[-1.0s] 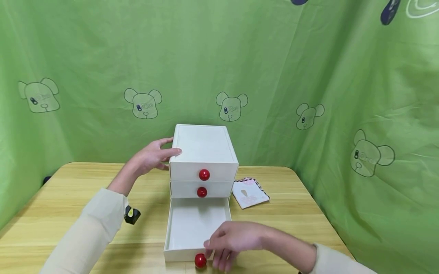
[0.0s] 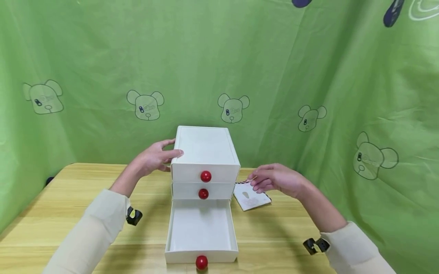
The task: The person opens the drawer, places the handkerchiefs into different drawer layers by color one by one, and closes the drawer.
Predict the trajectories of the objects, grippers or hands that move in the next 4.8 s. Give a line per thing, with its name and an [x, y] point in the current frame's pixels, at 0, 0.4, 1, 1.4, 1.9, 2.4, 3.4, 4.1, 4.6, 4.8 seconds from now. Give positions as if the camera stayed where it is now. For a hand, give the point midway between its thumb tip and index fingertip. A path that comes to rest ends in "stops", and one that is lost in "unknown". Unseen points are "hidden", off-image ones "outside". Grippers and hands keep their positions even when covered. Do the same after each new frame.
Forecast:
right hand: [261, 177] [271, 164] [276, 175] [274, 183] [271, 188] [270, 190] [272, 190] [271, 184] [270, 181] [270, 181]

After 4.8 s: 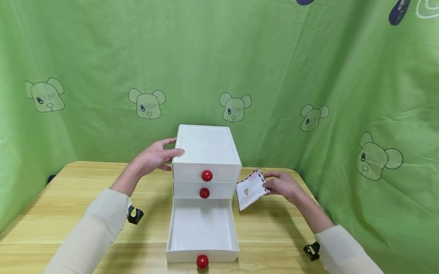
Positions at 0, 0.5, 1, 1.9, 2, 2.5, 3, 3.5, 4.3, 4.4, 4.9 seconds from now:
folded white handkerchief with striped trim: [252, 190] [253, 193] [255, 202] [235, 213] [233, 215] [218, 218] [210, 222] [203, 223] stops
right hand: [272, 181] [273, 180] [273, 184] [253, 194] [251, 196] [238, 203] [232, 211] [227, 213] stops

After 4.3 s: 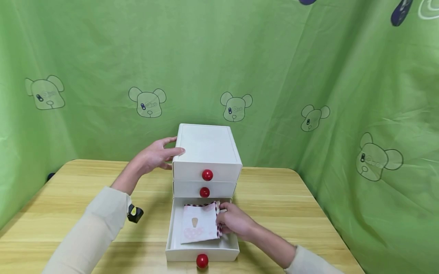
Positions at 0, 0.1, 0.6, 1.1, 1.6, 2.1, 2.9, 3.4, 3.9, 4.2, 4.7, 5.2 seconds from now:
white plastic drawer with red knob: [202, 231] [202, 231] [202, 231] [202, 231] [202, 231] [202, 231] [202, 231] [202, 230] [202, 228] [202, 227] [203, 215] [202, 208]
right hand: [226, 214] [227, 213] [225, 212] [227, 210] [226, 206] [214, 227] [214, 266] [211, 267] [209, 259] [210, 257] [210, 240] [211, 225]

